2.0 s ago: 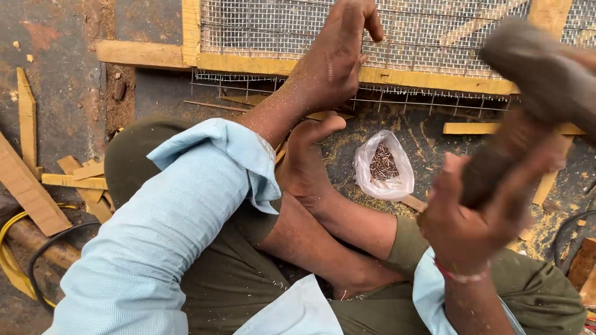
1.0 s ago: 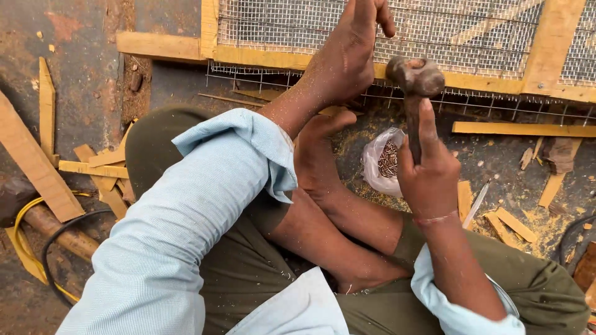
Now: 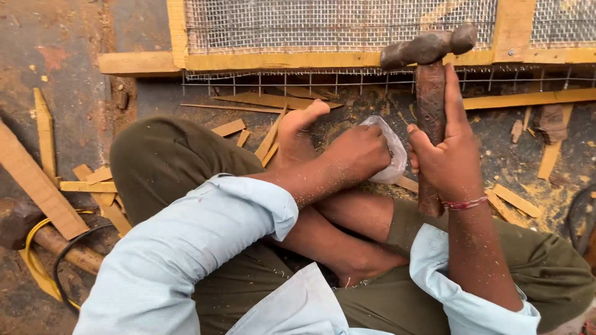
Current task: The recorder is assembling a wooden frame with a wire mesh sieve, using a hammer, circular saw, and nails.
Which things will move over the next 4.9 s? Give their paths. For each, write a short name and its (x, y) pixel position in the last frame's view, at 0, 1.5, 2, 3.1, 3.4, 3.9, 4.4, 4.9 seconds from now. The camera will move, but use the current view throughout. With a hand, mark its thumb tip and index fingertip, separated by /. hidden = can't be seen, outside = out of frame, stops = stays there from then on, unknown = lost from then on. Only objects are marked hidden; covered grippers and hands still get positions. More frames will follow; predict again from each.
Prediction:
ball-peen hammer: (430, 102) (472, 107) (404, 88) (241, 65) (230, 65) (266, 69) (226, 77) (211, 51)
left hand: (374, 159)/(370, 156) (220, 48)/(218, 41) (222, 54)/(215, 38) (199, 43)/outside (191, 41)/outside (197, 35)/(163, 9) stops
right hand: (412, 129)/(452, 63) (453, 127)/(455, 140) (386, 131)/(421, 77) (252, 121)/(246, 52) (231, 118)/(244, 51) (263, 122)/(260, 79) (262, 112)/(240, 61) (252, 105)/(214, 46)

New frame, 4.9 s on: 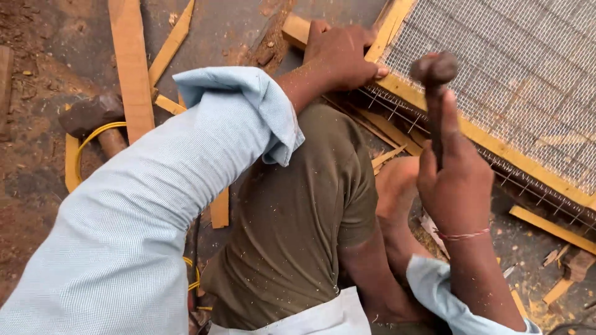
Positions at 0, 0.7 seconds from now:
ball-peen hammer: (435, 100) (559, 303)
wooden frame with wire mesh: (521, 70) outside
left hand: (385, 74)/(370, 35) (383, 94)/(377, 68)
right hand: (424, 153)/(455, 103) (545, 321)/(573, 286)

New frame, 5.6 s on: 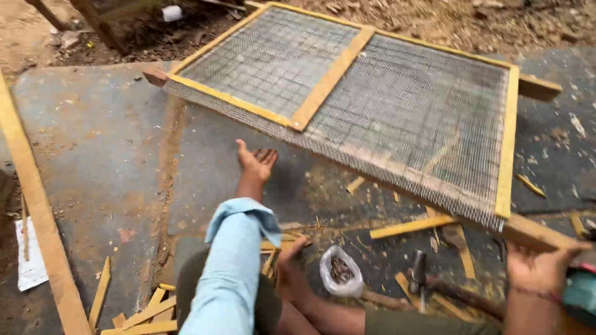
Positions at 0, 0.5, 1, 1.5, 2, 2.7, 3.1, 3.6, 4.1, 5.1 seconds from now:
wooden frame with wire mesh: (349, 98) (350, 106) (270, 132) (248, 128) stops
long yellow wood strip with pointed end: (414, 226) (414, 226) (414, 226) (414, 226) (414, 226) (339, 225) (326, 171) (325, 177) (330, 180) (358, 227)
left hand: (236, 139)/(259, 146) (276, 143)/(283, 134) (238, 201)/(242, 194) (225, 245)/(231, 229) (209, 244)/(202, 227) (216, 234)/(207, 216) (205, 234)/(197, 219) (207, 236)/(197, 222) (208, 239)/(199, 226) (176, 240)/(160, 232)

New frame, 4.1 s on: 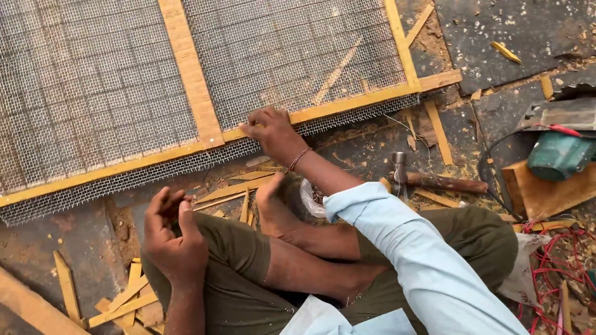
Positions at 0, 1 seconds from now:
long yellow wood strip with pointed end: (321, 111) (357, 169)
left hand: (182, 203)/(166, 189) (141, 210)/(118, 204)
right hand: (254, 133)/(241, 130) (312, 172)/(297, 166)

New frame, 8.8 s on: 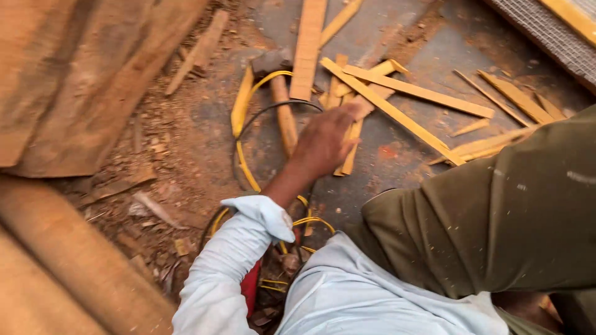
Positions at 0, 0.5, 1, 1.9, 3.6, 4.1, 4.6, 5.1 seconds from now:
thin yellow wood strip with square end: (393, 112) (382, 122) (368, 114) (440, 69) hidden hidden hidden hidden
left hand: (357, 141)/(356, 101) (384, 137)/(400, 126) (366, 123)/(380, 113) (363, 111)/(364, 101) unknown

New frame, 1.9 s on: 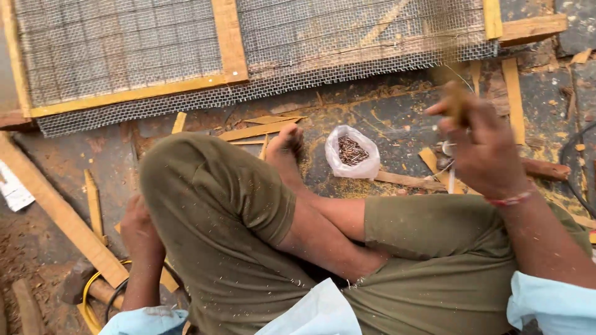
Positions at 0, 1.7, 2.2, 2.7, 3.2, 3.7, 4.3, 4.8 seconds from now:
long yellow wood strip with pointed end: (453, 93) (357, 59) (358, 60) (370, 55) (379, 52) (456, 84) (400, 61) (341, 70)
right hand: (445, 118)/(444, 101) (350, 66)/(343, 50) (351, 66)/(342, 56) (358, 60)/(350, 48) (351, 63)/(345, 32) (442, 188)/(433, 159) outside outside

